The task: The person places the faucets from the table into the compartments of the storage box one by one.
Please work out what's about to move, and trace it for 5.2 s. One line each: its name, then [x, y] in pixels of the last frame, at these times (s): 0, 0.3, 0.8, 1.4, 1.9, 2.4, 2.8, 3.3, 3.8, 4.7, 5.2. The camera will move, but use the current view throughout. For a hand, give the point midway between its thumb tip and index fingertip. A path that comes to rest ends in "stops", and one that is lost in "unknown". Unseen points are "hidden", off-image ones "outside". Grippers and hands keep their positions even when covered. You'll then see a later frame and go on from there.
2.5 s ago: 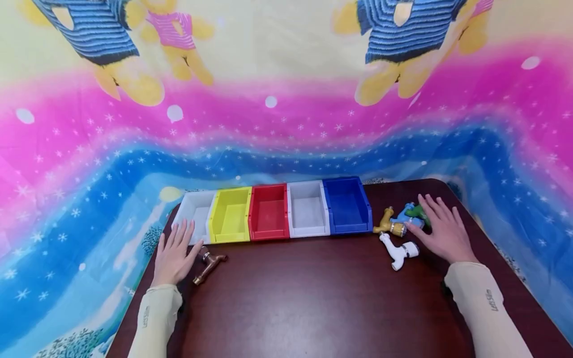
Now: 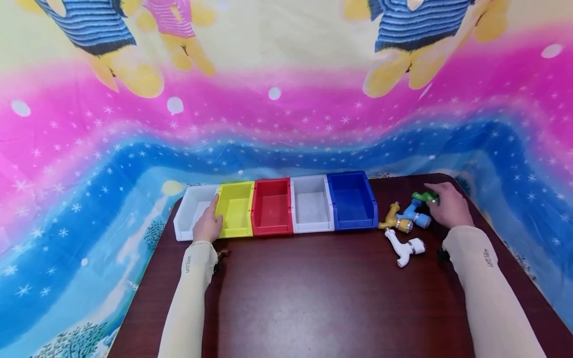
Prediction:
green faucet: [425, 198] [412, 189] [381, 187] [362, 188] [358, 188] [356, 183] [357, 185] [359, 181] [358, 179] [358, 179] [353, 178]
right hand: [430, 193] [417, 184] [384, 182] [364, 185] [359, 184] [360, 175] [358, 180] [365, 173] [367, 163] [360, 173] [353, 175]

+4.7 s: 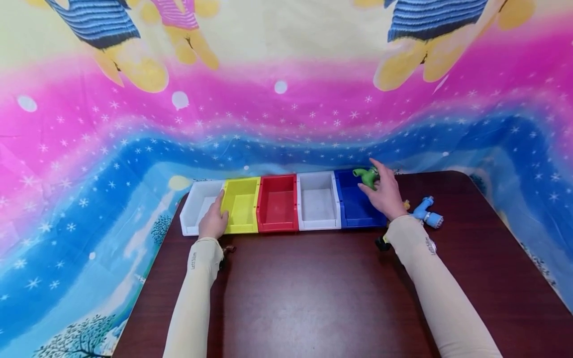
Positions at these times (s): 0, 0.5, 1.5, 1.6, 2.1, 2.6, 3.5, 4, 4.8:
green faucet: [367, 177] [362, 176] [355, 180] [354, 180] [353, 183] [353, 185] stops
right hand: [369, 171] [362, 172] [354, 180] [355, 181] [356, 186] [355, 190] stops

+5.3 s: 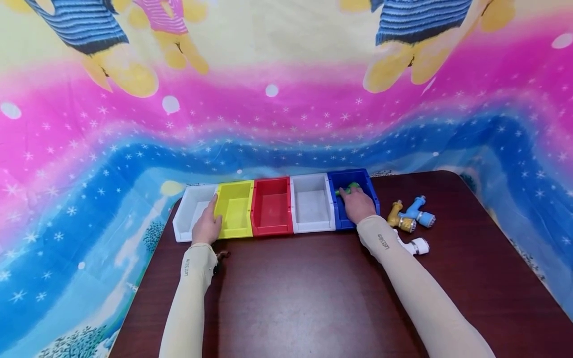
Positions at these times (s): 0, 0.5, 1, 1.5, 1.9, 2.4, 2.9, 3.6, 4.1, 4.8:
light blue faucet: [416, 211] [416, 211] [416, 211] [416, 211] [414, 212] [413, 207] [421, 191] [421, 185] [416, 186] [401, 191]
right hand: [348, 194] [354, 186] [404, 190] [418, 210] [419, 213] [421, 208] [429, 191] [430, 181] [431, 168] [414, 184]

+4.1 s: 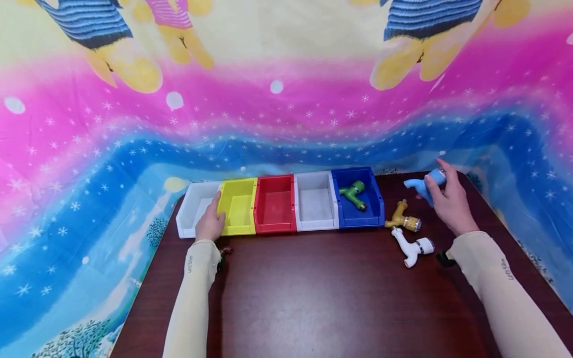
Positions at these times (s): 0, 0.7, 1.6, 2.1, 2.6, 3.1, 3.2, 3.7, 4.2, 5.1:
light blue faucet: [424, 185] [408, 190] [346, 175] [315, 180] [311, 188] [311, 189] [311, 190] [312, 192] stops
right hand: [438, 168] [420, 183] [346, 176] [315, 183] [312, 191] [312, 194] [312, 194] [315, 198] [316, 201] [319, 201]

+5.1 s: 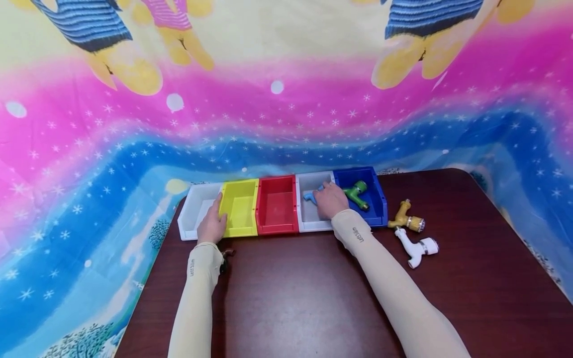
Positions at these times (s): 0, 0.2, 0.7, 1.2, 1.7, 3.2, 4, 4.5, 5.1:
golden yellow faucet: [405, 218] [405, 218] [405, 218] [405, 218] [405, 218] [405, 218] [403, 218] [404, 218] [409, 205]
right hand: [321, 202] [320, 201] [317, 200] [313, 202] [313, 203] [392, 179] [408, 216] [408, 216] [413, 200]

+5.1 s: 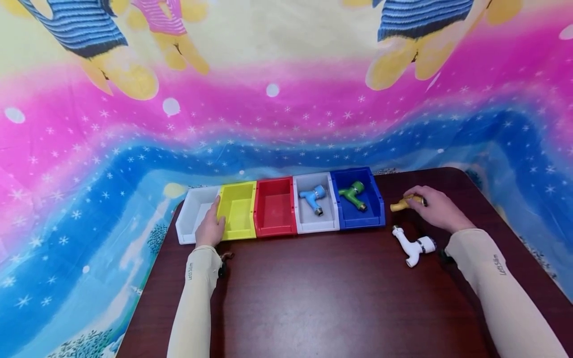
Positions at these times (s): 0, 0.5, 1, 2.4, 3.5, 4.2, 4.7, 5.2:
golden yellow faucet: [406, 204] [413, 188] [411, 183] [382, 173] [309, 180] [275, 186] [269, 197] [267, 201]
right hand: [409, 199] [413, 188] [423, 168] [383, 171] [306, 184] [271, 198] [273, 199] [269, 202]

